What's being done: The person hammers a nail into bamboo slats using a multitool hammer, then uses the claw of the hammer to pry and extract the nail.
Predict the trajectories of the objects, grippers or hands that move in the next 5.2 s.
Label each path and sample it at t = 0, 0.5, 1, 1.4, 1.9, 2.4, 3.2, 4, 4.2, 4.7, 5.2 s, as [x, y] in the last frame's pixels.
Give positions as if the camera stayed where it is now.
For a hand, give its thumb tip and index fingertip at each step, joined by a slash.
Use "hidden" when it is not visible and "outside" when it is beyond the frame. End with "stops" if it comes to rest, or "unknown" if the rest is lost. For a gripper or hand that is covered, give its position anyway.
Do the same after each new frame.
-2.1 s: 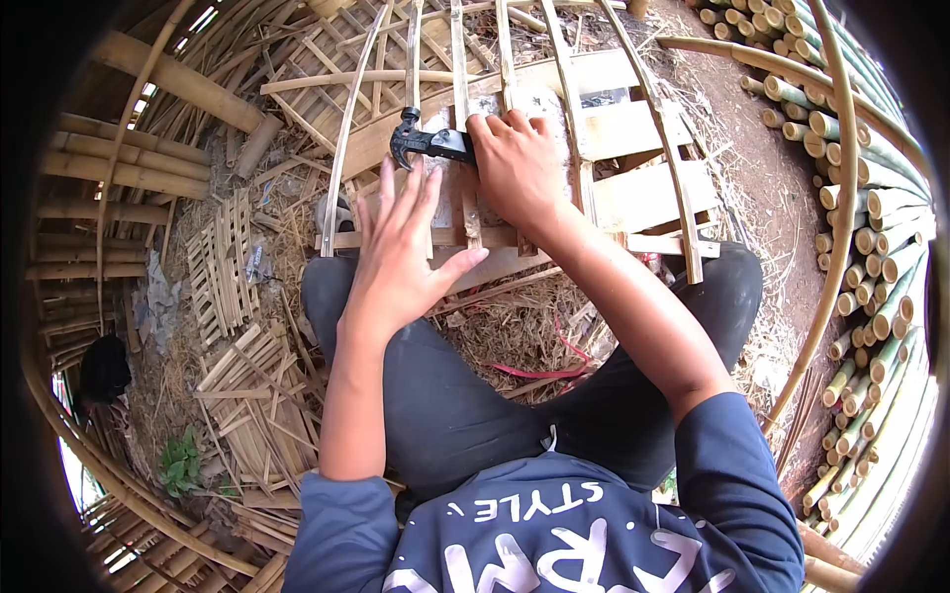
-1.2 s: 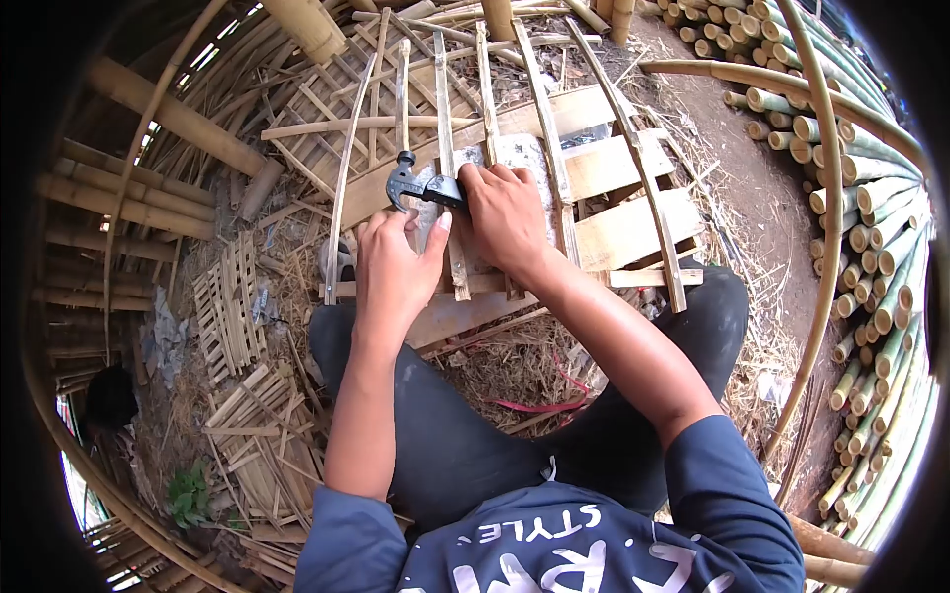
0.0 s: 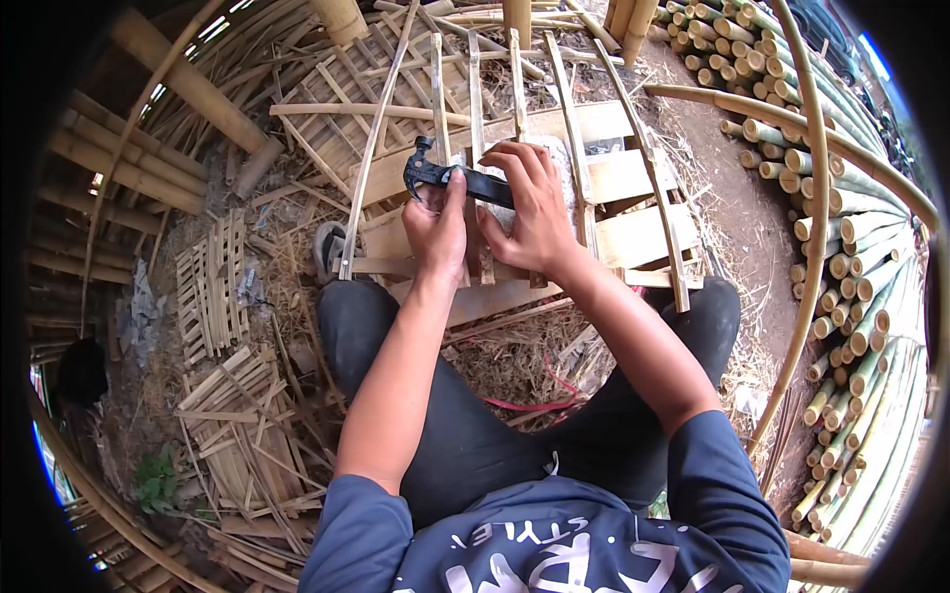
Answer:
black multitool claw hammer: [457, 179] [453, 179] [443, 178] [342, 177] [438, 241] [434, 250] [431, 249] [436, 262] [397, 201] [373, 202] [433, 254]
left hand: [456, 171]/[463, 173] [453, 172]/[460, 181] [438, 168]/[443, 170] [304, 168]/[346, 147] [429, 263]/[435, 228] [424, 259]/[418, 229] [428, 267]/[420, 245] [433, 282]/[418, 267] [401, 223]/[399, 213] [390, 222]/[392, 208] [431, 263]/[414, 259]
right hand: [484, 206]/[488, 157] [487, 267]/[508, 204] [487, 279]/[505, 223] [484, 279]/[498, 202] [484, 277]/[508, 193] [482, 278]/[514, 194] stops

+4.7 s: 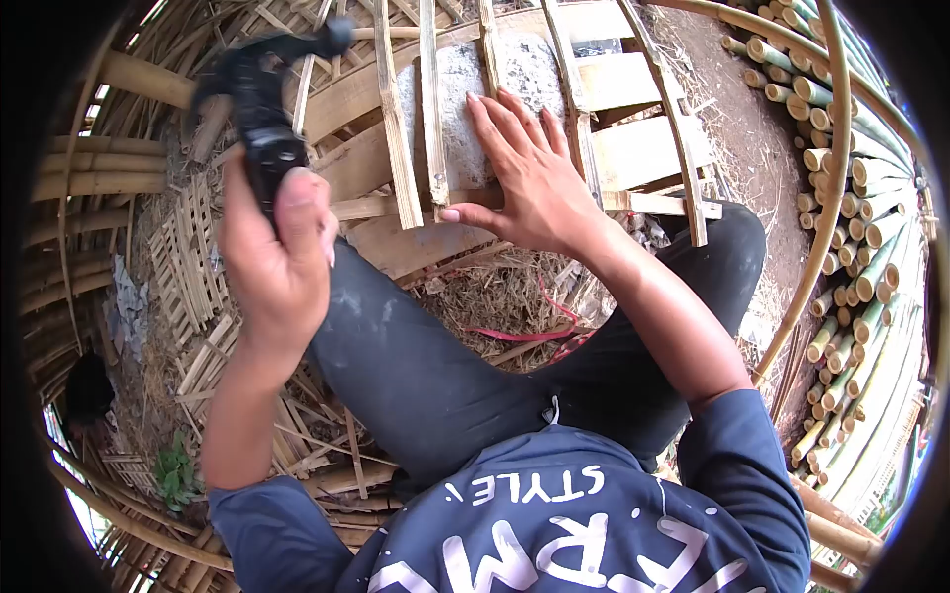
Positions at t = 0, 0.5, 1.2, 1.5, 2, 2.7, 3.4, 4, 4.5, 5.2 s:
black multitool claw hammer: [273, 148] [379, 194] [365, 178] [288, 184] [366, 155] [379, 162] [345, 151] [324, 166] [346, 147] [372, 173]
left hand: [295, 170]/[306, 147] [376, 207]/[356, 203] [353, 222]/[343, 202] [304, 208]/[299, 184] [389, 178]/[375, 175] [405, 195]/[381, 183] [351, 180]/[346, 173] [329, 190]/[326, 178] [349, 167]/[342, 181] [374, 192]/[343, 192]

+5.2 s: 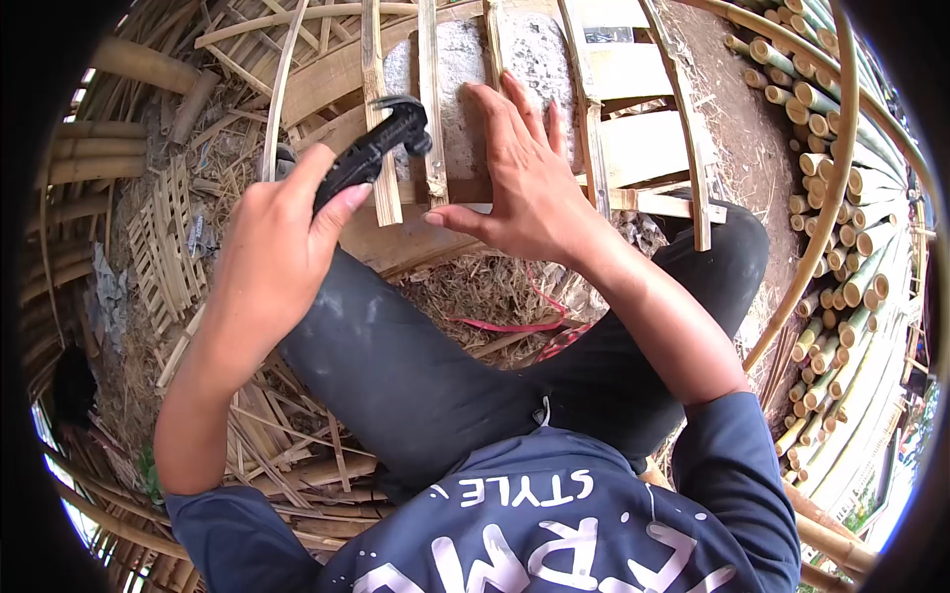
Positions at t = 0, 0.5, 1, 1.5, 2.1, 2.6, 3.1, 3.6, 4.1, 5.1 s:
black multitool claw hammer: [361, 159] [234, 56] [363, 170] [283, 98] [354, 179] [311, 74] [264, 82] [319, 123] [360, 160] [364, 168]
left hand: [362, 182]/[326, 181] [262, 91]/[278, 115] [356, 196]/[338, 179] [276, 127]/[292, 132] [352, 200]/[326, 189] [310, 91]/[333, 99] [278, 88]/[300, 65] [326, 152]/[303, 145] [344, 169]/[334, 162] [358, 197]/[344, 180]

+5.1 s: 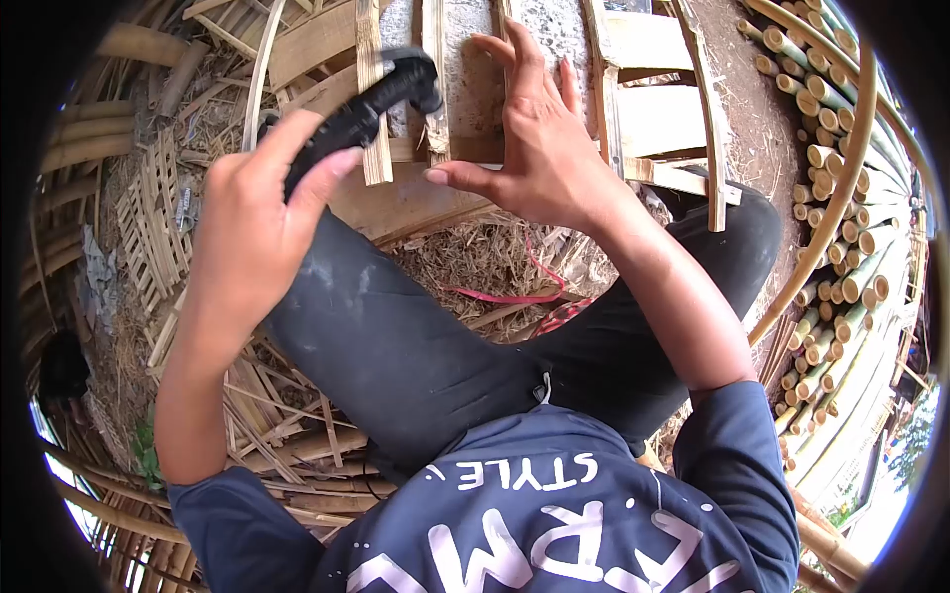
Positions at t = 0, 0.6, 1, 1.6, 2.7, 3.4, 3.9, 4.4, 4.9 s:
black multitool claw hammer: [353, 122] [359, 141] [259, 79] [337, 123] [198, 56] [145, 75] [278, 49] [312, 53] [354, 79]
left hand: [346, 155]/[330, 136] [341, 155]/[328, 149] [299, 123]/[294, 105] [335, 163]/[311, 155] [200, 62]/[234, 51] [114, 68]/[173, 41] [249, 31]/[292, 70] [315, 37]/[316, 97] [345, 60]/[337, 122]
right hand: [434, 176]/[505, 40] [430, 171]/[503, 31] [438, 161]/[515, 29] [439, 161]/[521, 20] [436, 170]/[514, 27] [437, 161]/[515, 24] [436, 166]/[508, 28] [436, 164]/[513, 27] [440, 169]/[518, 26]

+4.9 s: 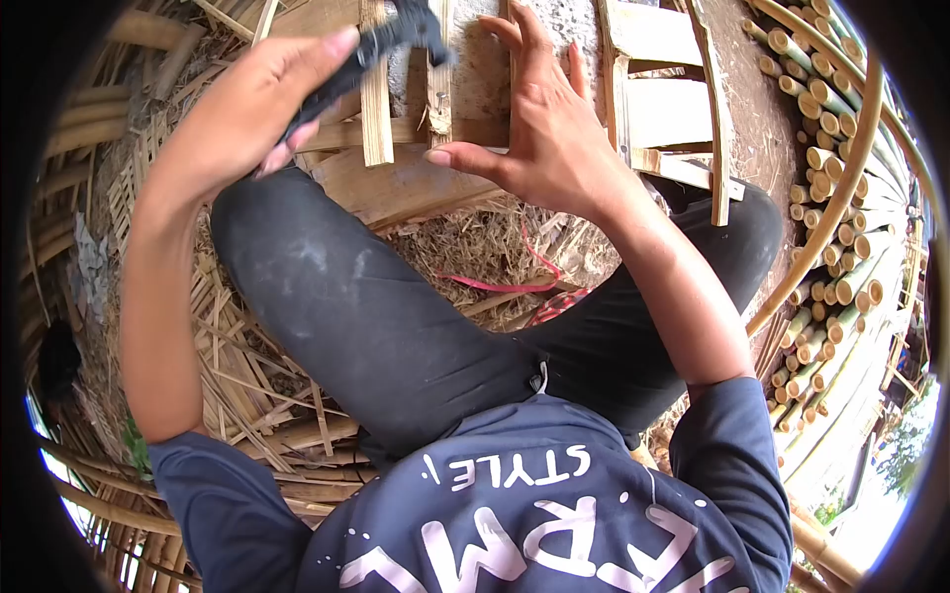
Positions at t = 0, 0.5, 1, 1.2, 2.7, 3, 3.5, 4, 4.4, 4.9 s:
black multitool claw hammer: [361, 55] [311, 31] [358, 48] [368, 75] [331, 39] [241, 33] outside outside outside [334, 3]
left hand: [353, 34]/[340, 99] [322, 14]/[310, 80] [362, 9]/[325, 77] [370, 45]/[329, 103] [333, 7]/[319, 71] outside/[277, 29] unknown
right hand: [444, 152]/[532, 10] [441, 152]/[525, 14] [445, 152]/[528, 11] [447, 152]/[526, 11] [444, 148]/[515, 11] [463, 148]/[509, 5] [450, 183]/[518, 3] [537, 80]/[522, 53] [510, 110]/[513, 45] [499, 116]/[519, 32]

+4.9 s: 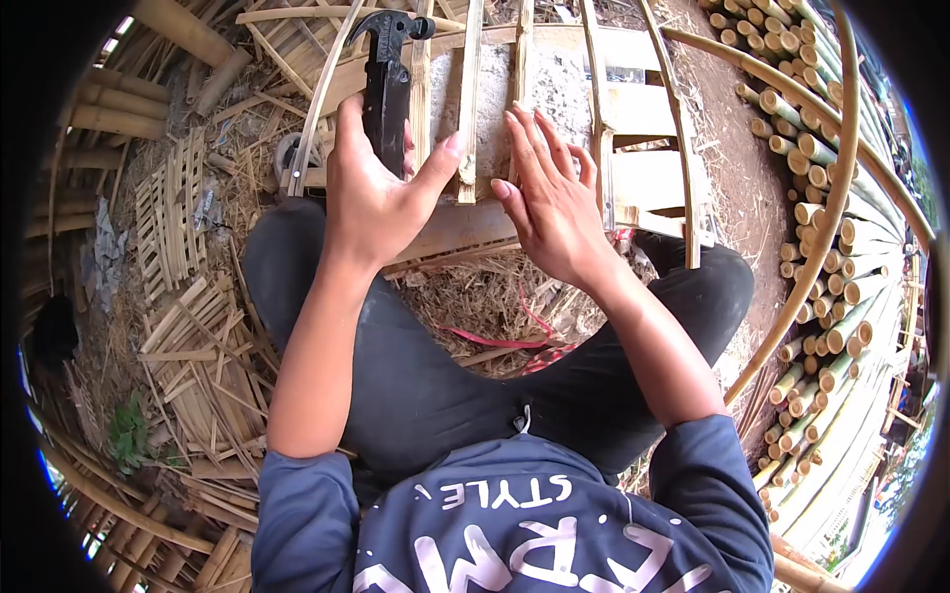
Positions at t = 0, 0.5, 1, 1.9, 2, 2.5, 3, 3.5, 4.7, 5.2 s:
black multitool claw hammer: [387, 86] [445, 5] [545, 61] [566, 103] [569, 108] [546, 115] [538, 113] stops
left hand: [456, 140]/[406, 108] [437, 33]/[480, 40] [565, 97]/[551, 69] [576, 137]/[559, 103] [559, 137]/[555, 100] [544, 129]/[547, 98] [529, 122]/[535, 92] [540, 135]/[530, 104] stops
right hand: [498, 186]/[518, 119] [487, 196]/[529, 109] [494, 177]/[549, 96] [514, 164]/[510, 143] [512, 163]/[508, 127] [506, 175]/[508, 169] [508, 172]/[510, 134] [505, 175]/[507, 127] [491, 181]/[513, 132] [496, 169]/[505, 136]

